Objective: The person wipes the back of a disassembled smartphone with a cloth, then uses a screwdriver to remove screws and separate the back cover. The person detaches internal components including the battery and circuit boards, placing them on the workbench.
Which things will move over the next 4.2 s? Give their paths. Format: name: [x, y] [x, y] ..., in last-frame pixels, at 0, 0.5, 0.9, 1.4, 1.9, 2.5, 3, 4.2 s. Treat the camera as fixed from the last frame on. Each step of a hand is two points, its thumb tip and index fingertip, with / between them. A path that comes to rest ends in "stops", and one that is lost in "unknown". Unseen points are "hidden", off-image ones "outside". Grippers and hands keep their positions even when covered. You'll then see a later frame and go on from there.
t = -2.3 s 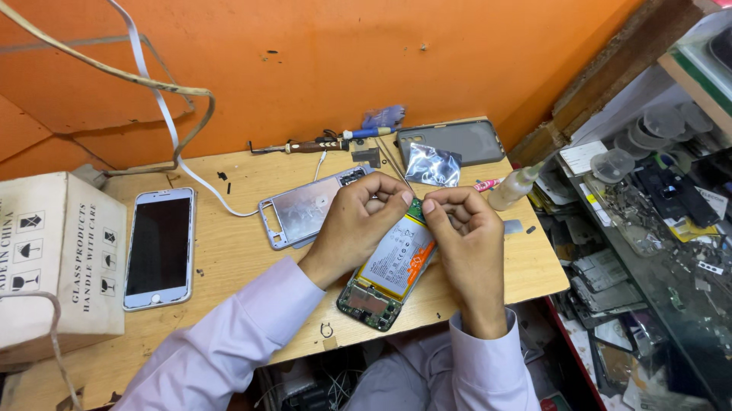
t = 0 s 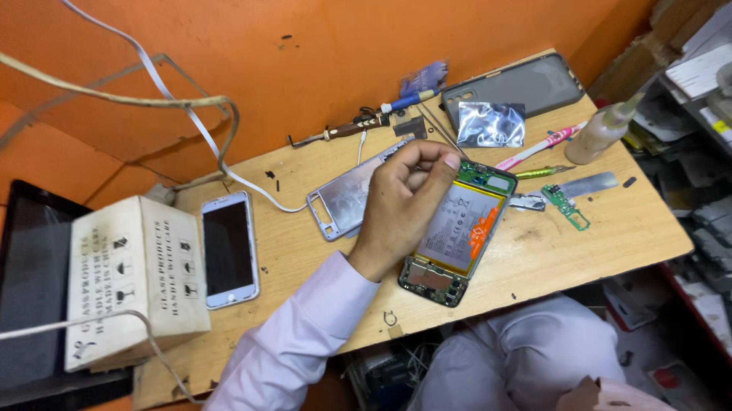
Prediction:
opened smartphone with exposed battery: [457, 232] [458, 248] [468, 241] [480, 225] [485, 219] [485, 218] [477, 222] [481, 224]
left hand: [455, 163]/[459, 163] [455, 177]/[458, 179] [456, 173]/[460, 172] [445, 180]/[470, 161] [470, 184]/[472, 159] [466, 184]/[472, 169] [458, 184]/[457, 182] [466, 189]/[464, 185]

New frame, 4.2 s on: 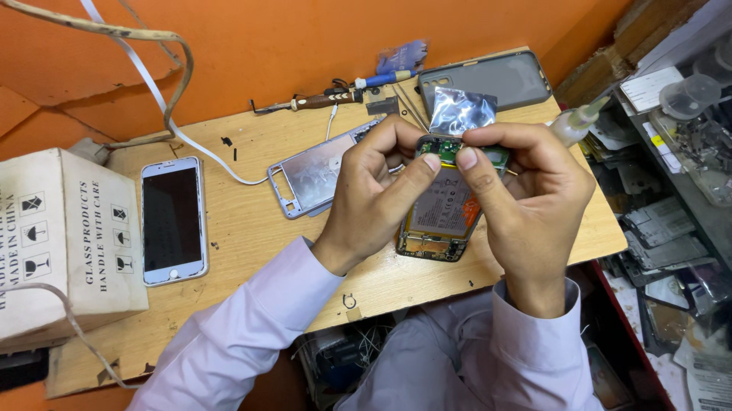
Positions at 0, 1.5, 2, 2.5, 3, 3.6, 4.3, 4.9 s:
opened smartphone with exposed battery: [445, 199] [453, 192] [451, 190] [454, 202] [457, 206] stops
left hand: [431, 161]/[429, 156] [430, 157]/[445, 137] [431, 156]/[447, 135] [426, 154]/[442, 138] [427, 155]/[438, 144] [428, 161]/[434, 158] [428, 159]/[441, 150] [425, 164]/[441, 154]
right hand: [465, 153]/[477, 137] [474, 146]/[483, 138] [471, 146]/[452, 148] [470, 146]/[477, 122] [475, 156]/[483, 143] [473, 165]/[478, 155] [476, 166]/[483, 161] [475, 169]/[486, 162]

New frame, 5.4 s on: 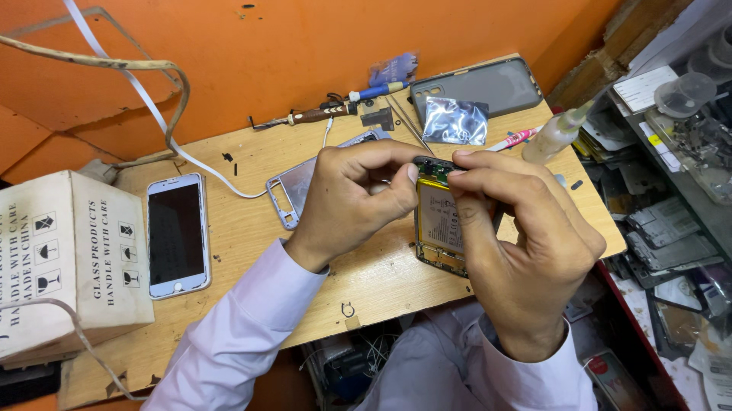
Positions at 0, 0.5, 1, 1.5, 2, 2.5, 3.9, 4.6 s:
opened smartphone with exposed battery: [443, 218] [439, 218] [438, 217] [443, 221] [442, 223] [449, 223] [426, 222] [400, 269]
left hand: [416, 175]/[428, 166] [414, 174]/[426, 167] [410, 175]/[424, 168] [413, 178]/[430, 168] [414, 178]/[429, 170] [418, 173]/[430, 163] [379, 130]/[376, 117] [324, 158]/[314, 154]
right hand: [458, 177]/[466, 173] [455, 181]/[460, 177] [456, 183]/[459, 179] [458, 182]/[465, 178] [455, 184]/[464, 178] [466, 170]/[481, 158] [467, 160]/[477, 143] [430, 209]/[437, 189]

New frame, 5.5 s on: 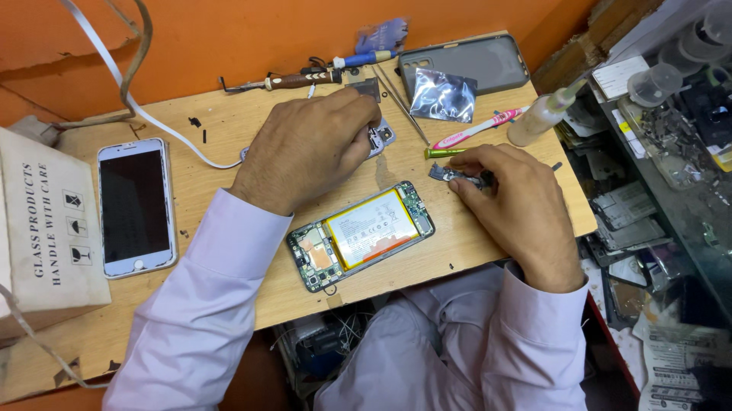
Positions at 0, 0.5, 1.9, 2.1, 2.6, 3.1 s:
small black speaker cover piece: [457, 176] [458, 165] [415, 203] [413, 205] [413, 204] [418, 197]
left hand: [366, 134]/[362, 122] [372, 140]/[368, 130] [307, 141]/[303, 140] [306, 141]/[300, 143] [305, 147]/[296, 149] [367, 133]/[356, 120]
right hand: [453, 186]/[458, 161] [464, 170]/[461, 148] [419, 206]/[411, 174] [418, 206]/[409, 173] [424, 207]/[416, 188] [424, 205]/[412, 191]

